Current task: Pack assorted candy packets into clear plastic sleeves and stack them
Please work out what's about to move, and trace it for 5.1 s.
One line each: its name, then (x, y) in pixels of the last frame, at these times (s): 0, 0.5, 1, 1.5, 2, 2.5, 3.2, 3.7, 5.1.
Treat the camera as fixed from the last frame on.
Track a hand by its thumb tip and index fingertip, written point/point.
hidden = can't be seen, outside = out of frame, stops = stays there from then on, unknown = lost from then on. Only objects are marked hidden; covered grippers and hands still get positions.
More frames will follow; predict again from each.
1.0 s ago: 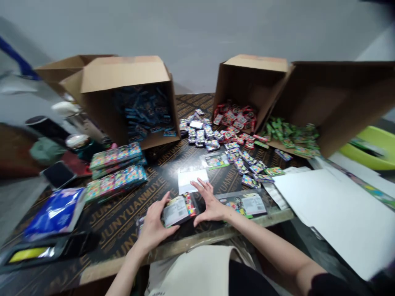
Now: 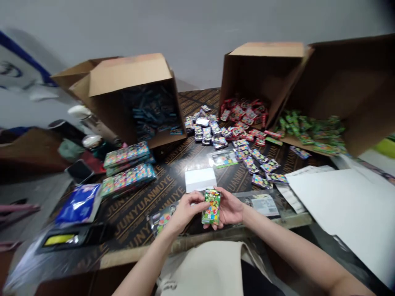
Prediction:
clear printed sleeve for assorted candy: (170, 217) (175, 214) (181, 202) (199, 211) (201, 209) (205, 212) (177, 215) stops
green candy packet: (211, 206) (203, 194) (194, 189) hidden hidden hidden hidden hidden hidden
white label sheet: (201, 179) (201, 179) (201, 179) (201, 179) (201, 179) (201, 179) (190, 170) (184, 181) (188, 184)
left hand: (205, 202)/(203, 203) (191, 218)/(186, 197) (185, 218)/(174, 189) (184, 193)/(192, 195) (194, 190)/(195, 191) (198, 193)/(200, 195) (161, 192)/(164, 191) (171, 188)/(170, 191) (178, 197)/(175, 188)
right hand: (218, 186)/(203, 206) (206, 207)/(203, 182) (202, 203)/(206, 171) (202, 179)/(206, 166) (209, 181)/(206, 182) (211, 188)/(207, 188) (206, 171)/(204, 173) (204, 182)/(203, 163) (202, 191)/(200, 182)

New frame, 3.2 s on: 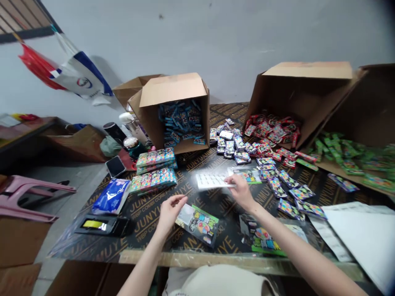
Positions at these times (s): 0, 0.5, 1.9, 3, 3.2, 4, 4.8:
clear printed sleeve for assorted candy: (197, 224) (197, 224) (197, 224) (197, 224) (197, 224) (197, 224) (189, 226)
white label sheet: (214, 181) (209, 192) (212, 195) (211, 221) (212, 222) (220, 223) (217, 201)
left hand: (185, 199)/(186, 198) (195, 196)/(194, 199) (203, 207)/(200, 197) (209, 208)/(204, 207) (210, 210)/(205, 208) (209, 206)/(206, 204) (203, 248)/(209, 214)
right hand: (229, 186)/(227, 187) (228, 197)/(229, 177) (227, 206)/(224, 196) (227, 206)/(222, 204) (226, 206)/(221, 201) (222, 202)/(220, 182) (223, 211)/(227, 187)

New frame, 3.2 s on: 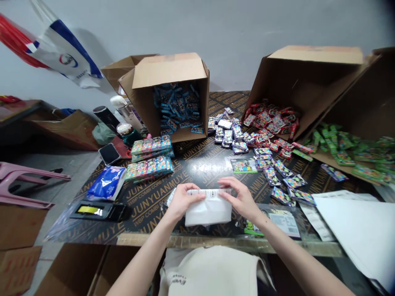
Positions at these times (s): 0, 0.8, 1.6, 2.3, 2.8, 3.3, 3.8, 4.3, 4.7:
clear printed sleeve for assorted candy: (175, 200) (175, 200) (184, 213) (205, 215) (208, 219) (211, 215) (192, 199) (207, 218) (212, 224)
white label sheet: (208, 207) (216, 208) (213, 188) (213, 193) stops
left hand: (206, 197)/(201, 195) (206, 192)/(202, 191) (198, 231)/(205, 200) (209, 189)/(208, 180) (209, 191)/(208, 184) (209, 193)/(210, 188) (198, 192)/(196, 192) (207, 196)/(211, 192) (213, 198)/(211, 197)
right hand: (223, 192)/(218, 188) (218, 189)/(217, 169) (219, 197)/(224, 175) (216, 188)/(228, 160) (219, 191)/(227, 166) (219, 191)/(225, 170) (203, 209)/(212, 183) (232, 186)/(251, 163) (216, 186)/(220, 153)

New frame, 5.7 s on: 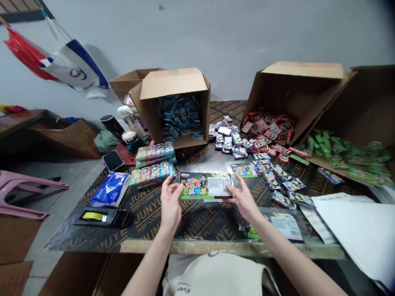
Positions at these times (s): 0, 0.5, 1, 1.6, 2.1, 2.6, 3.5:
clear printed sleeve for assorted candy: (206, 187) (217, 216) (217, 216) (217, 216) (165, 177) (149, 169) (139, 187)
empty clear printed sleeve: (243, 170) (243, 170) (243, 170) (243, 170) (239, 171) (230, 163) (228, 196)
left hand: (183, 187)/(173, 177) (211, 195)/(214, 193) (212, 195)/(212, 195) (215, 195)/(210, 192) (175, 183)/(180, 170) (203, 186)/(189, 164) (145, 190)/(137, 187)
right hand: (231, 182)/(240, 170) (218, 194)/(220, 169) (216, 185)/(220, 187) (209, 189)/(213, 184) (248, 177)/(235, 164) (237, 174)/(233, 164) (237, 186)/(236, 178)

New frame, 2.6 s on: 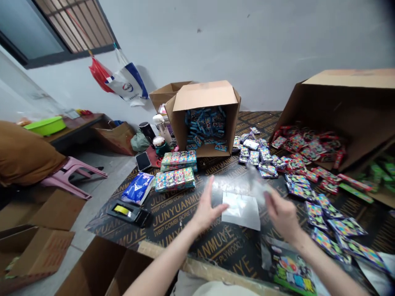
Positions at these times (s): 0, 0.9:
clear printed sleeve for assorted candy: (175, 177) (163, 191)
empty clear printed sleeve: (259, 186) (255, 226)
left hand: (225, 205)/(212, 178) (167, 196)/(161, 191)
right hand: (267, 199)/(261, 186) (266, 213)/(265, 203)

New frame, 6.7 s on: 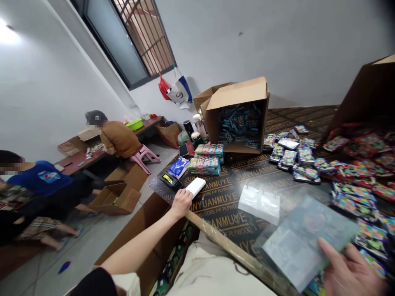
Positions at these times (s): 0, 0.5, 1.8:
empty clear printed sleeve: (307, 243) (278, 227) (249, 215)
left hand: (190, 199)/(191, 198) (209, 200)/(208, 193) (250, 199)/(249, 193)
right hand: (322, 239)/(327, 236) (270, 215)/(278, 210) (263, 195)/(276, 174)

